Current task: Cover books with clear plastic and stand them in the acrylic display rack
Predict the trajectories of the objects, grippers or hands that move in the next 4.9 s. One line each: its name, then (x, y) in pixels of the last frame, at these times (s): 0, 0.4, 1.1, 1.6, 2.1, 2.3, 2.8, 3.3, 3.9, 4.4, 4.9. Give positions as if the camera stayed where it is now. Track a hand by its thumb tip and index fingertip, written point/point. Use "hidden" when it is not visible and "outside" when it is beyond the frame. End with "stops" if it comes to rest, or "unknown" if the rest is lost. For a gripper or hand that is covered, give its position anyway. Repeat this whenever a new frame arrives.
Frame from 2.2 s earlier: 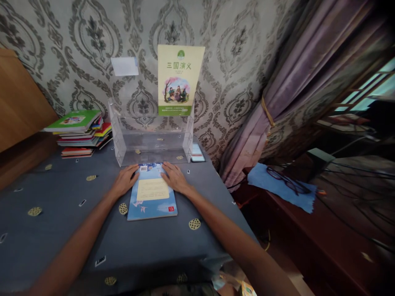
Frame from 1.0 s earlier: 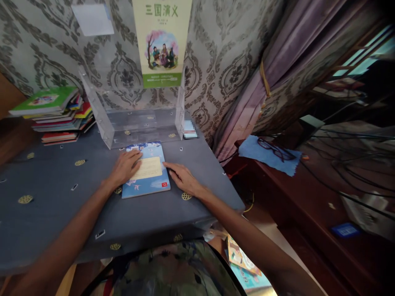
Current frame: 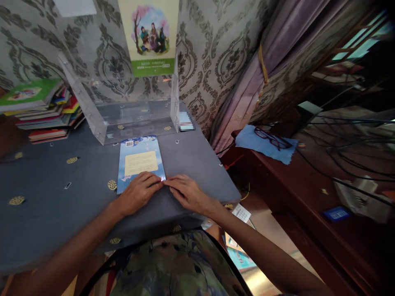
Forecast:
left hand: (158, 188)/(166, 185) (152, 192)/(164, 185) (119, 200)/(129, 193) (116, 200)/(125, 195) (117, 196)/(126, 190) (117, 189)/(126, 183) (120, 162)/(126, 156) (123, 148)/(128, 143) (130, 145)/(133, 144) (148, 141)/(154, 139) (156, 141)/(158, 137)
right hand: (171, 188)/(160, 184) (171, 189)/(160, 186) (171, 190)/(160, 186) (165, 191)/(158, 190) (166, 191)/(159, 190) (167, 191)/(159, 191) (167, 190)/(161, 191) stops

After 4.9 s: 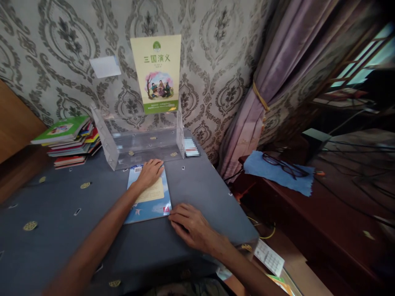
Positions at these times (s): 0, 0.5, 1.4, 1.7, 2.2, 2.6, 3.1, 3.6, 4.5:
left hand: (162, 167)/(164, 164) (161, 168)/(165, 164) (161, 219)/(171, 212) (162, 226)/(169, 216) (162, 224)/(173, 215) (161, 225)/(172, 217) (162, 224)/(170, 218) (162, 223)/(174, 216) unknown
right hand: (172, 222)/(167, 224) (171, 221)/(167, 223) (171, 221)/(167, 223) (172, 220)/(163, 215) (172, 219)/(163, 214) (172, 219)/(165, 215) (172, 220)/(164, 214) (173, 219)/(165, 215) (171, 215)/(165, 206)

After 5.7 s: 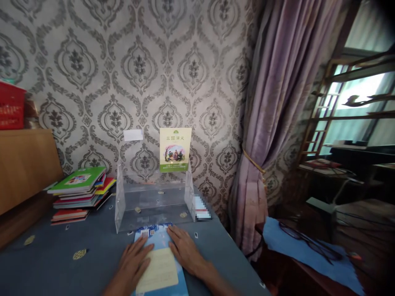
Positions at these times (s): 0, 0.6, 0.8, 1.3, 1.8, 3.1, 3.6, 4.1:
blue fairy tale book: (159, 266) (157, 282) outside outside outside (162, 231) (164, 236) (163, 237)
left hand: (146, 260)/(152, 246) (145, 259)/(151, 241) (146, 275)/(151, 252) outside/(153, 291) outside (139, 222)/(147, 234) (136, 222)/(143, 229) (141, 235)/(143, 233)
right hand: (170, 243)/(165, 230) (171, 252)/(165, 237) (174, 266)/(168, 249) outside outside (182, 230)/(177, 219) (188, 222)/(179, 218) (184, 230)/(173, 224)

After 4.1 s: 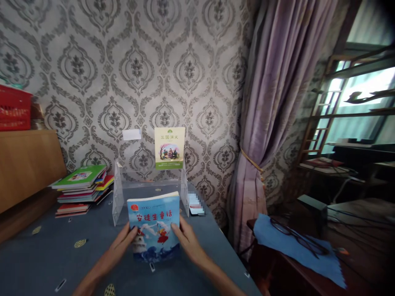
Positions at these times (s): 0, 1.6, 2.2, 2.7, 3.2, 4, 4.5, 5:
blue fairy tale book: (155, 228) (167, 126) (169, 131) (168, 138) (168, 146) stops
left hand: (135, 225)/(138, 225) (156, 137)/(156, 132) (160, 140)/(159, 134) (159, 146)/(159, 140) unknown
right hand: (172, 221)/(165, 216) (179, 134)/(179, 134) (180, 138)/(178, 134) (179, 144)/(177, 140) (180, 146)/(180, 142) (180, 143)/(179, 148) (184, 138)/(180, 148) (181, 147)/(179, 148)

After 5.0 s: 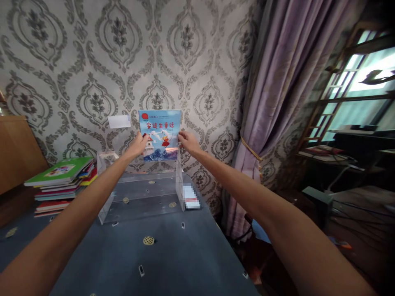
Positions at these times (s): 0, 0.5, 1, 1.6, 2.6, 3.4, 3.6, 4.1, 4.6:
left hand: (148, 136)/(147, 136) (149, 137)/(146, 138) (146, 138)/(142, 136) (137, 218)/(140, 207) (123, 232)/(126, 232) (77, 181)/(71, 172) (76, 180)/(69, 178) (67, 178)/(66, 179) (62, 185)/(63, 173)
right hand: (176, 136)/(173, 137) (177, 137)/(175, 142) (181, 140)/(177, 140) (159, 216)/(154, 217) (143, 252)/(136, 254) stops

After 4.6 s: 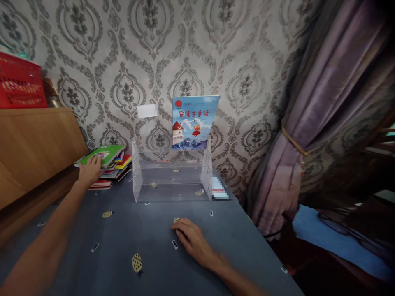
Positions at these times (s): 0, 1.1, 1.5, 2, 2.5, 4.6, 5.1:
bright green book: (101, 156) (100, 161) (98, 172) (98, 192) (100, 198) (94, 241) (101, 258)
left hand: (104, 167)/(104, 157) (104, 171)/(100, 168) (104, 185)/(104, 179) (111, 207)/(110, 202) (102, 198)/(97, 192) (108, 210)/(110, 201) (118, 220)/(120, 208)

